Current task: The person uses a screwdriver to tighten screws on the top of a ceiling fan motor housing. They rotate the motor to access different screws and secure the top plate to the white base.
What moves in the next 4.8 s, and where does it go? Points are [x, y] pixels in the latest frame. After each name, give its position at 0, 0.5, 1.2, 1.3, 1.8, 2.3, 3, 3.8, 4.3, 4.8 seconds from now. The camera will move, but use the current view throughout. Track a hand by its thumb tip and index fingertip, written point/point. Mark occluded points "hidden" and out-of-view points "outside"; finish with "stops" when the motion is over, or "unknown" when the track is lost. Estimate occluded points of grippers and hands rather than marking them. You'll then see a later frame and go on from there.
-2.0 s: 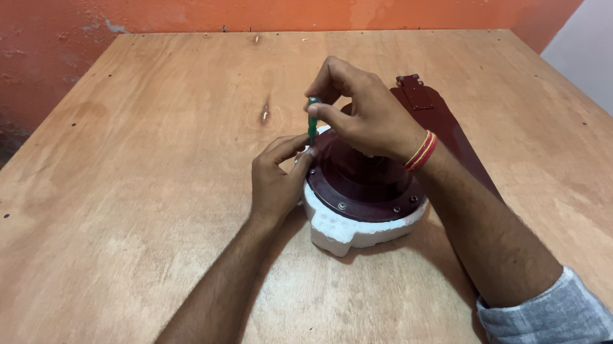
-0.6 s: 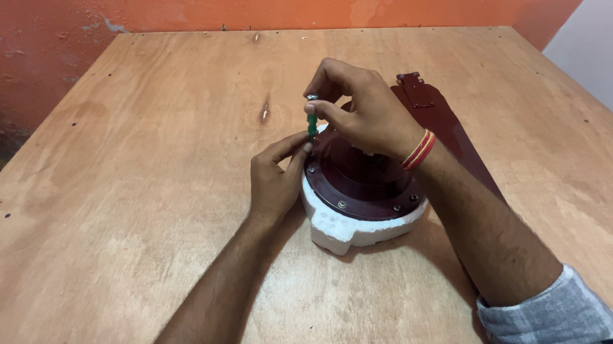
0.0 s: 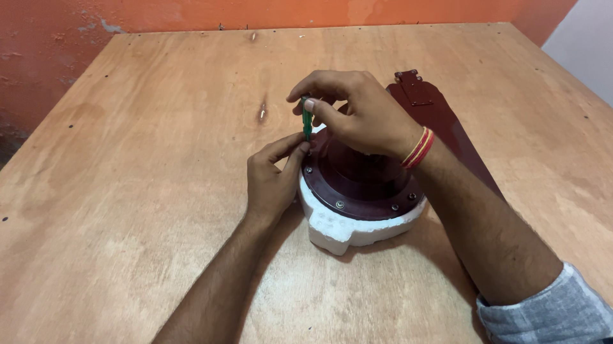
right hand: [305, 103]/[291, 95] [298, 111]/[322, 102] [305, 111]/[301, 105] [304, 115]/[307, 109] [311, 105]/[283, 89] [304, 111]/[304, 100] [307, 108]/[296, 101] [305, 109]/[318, 103] [312, 99]/[294, 84] [307, 105]/[308, 103]

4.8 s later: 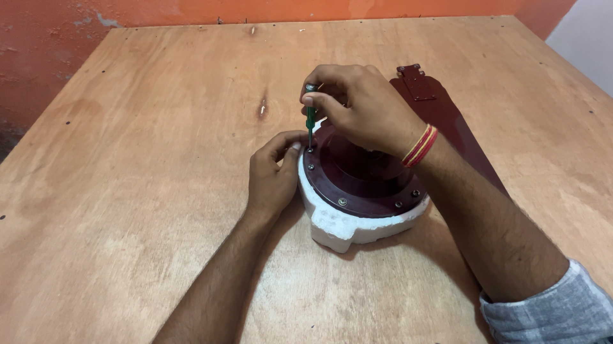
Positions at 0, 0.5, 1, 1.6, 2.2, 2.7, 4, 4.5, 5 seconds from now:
left hand: [297, 143]/[309, 136] [300, 149]/[310, 134] [307, 148]/[310, 137] [298, 144]/[309, 134] [303, 149]/[311, 138] [302, 149]/[312, 137] [304, 149]/[312, 137] [270, 138]/[255, 93] [260, 154]/[233, 92]
right hand: [309, 98]/[309, 97] [301, 105]/[325, 99] [305, 107]/[297, 90] [307, 103]/[301, 90] [309, 98]/[306, 93] [308, 100]/[305, 93] [304, 110]/[320, 97] unknown

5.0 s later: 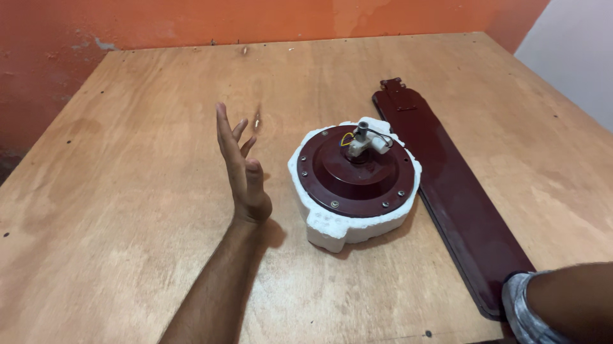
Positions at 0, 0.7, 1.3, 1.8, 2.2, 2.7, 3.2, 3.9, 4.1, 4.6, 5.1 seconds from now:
left hand: [248, 164]/[222, 109] [340, 185]/[349, 178] [305, 171]/[315, 159] [332, 187]/[344, 172] [331, 187]/[343, 174] stops

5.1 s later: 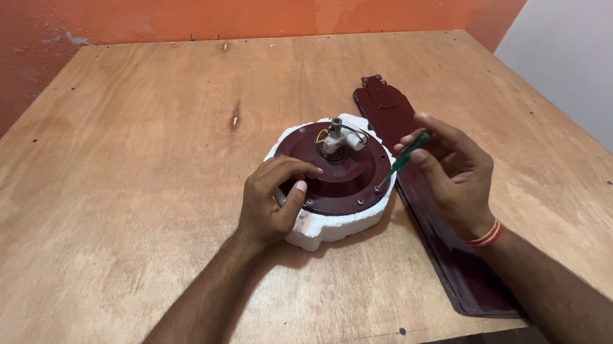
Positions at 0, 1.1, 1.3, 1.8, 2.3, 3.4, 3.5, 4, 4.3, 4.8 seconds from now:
green screwdriver: [401, 160] [404, 160] [404, 168] [403, 161] [435, 155] [405, 189] [407, 185] [405, 188] [405, 197] [399, 234]
small metal screw: [376, 188] [376, 189] [377, 189] [377, 189] [378, 188] [378, 188] [378, 188] [375, 187] [375, 196] [366, 209]
right hand: [414, 154]/[417, 122] [420, 156]/[422, 119] [411, 157]/[414, 127] [415, 154]/[419, 116] [422, 162]/[421, 151] [375, 201]/[378, 179] [376, 198]/[378, 183] [376, 198]/[376, 184] [387, 203]/[377, 195] [380, 237]/[373, 230]

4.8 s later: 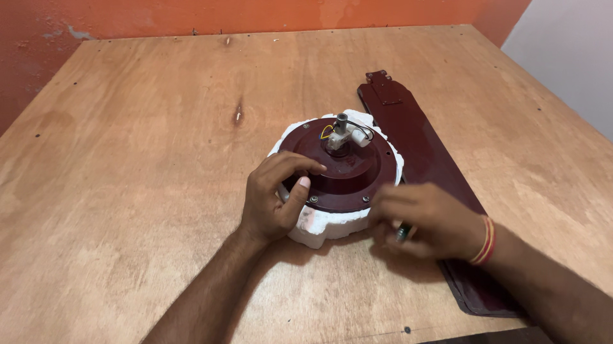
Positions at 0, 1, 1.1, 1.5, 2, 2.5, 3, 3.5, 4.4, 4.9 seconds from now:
green screwdriver: [404, 230] [406, 169] [401, 174] [397, 177] [396, 175] stops
small metal screw: [371, 205] [350, 235] stops
right hand: [385, 233]/[378, 226] [418, 168]/[420, 136] [416, 171]/[415, 138] [414, 176]/[412, 141] [411, 172]/[407, 145] [414, 166]/[417, 141] [419, 166]/[421, 139] [422, 158]/[429, 136] [423, 162]/[418, 148] [418, 164]/[413, 143]

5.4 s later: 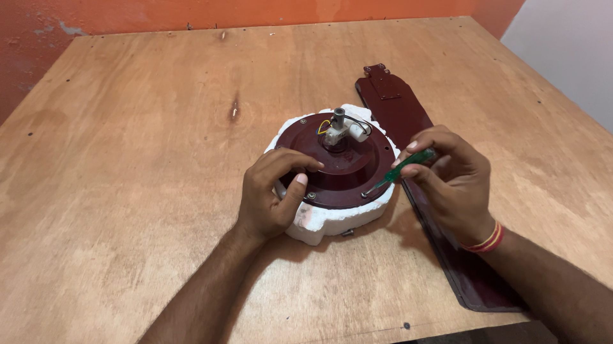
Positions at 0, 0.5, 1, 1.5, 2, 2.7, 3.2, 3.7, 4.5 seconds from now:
green screwdriver: [397, 172] [395, 172] [399, 170] [399, 166] [398, 165] [397, 167] [400, 167] [408, 190] [400, 201]
right hand: [408, 169]/[408, 149] [407, 172]/[401, 142] [409, 165]/[411, 133] [415, 156]/[415, 125] [420, 151]/[419, 137] [419, 154]/[410, 137] [428, 149]/[421, 132] [381, 195]/[386, 181] [378, 202]/[362, 186]

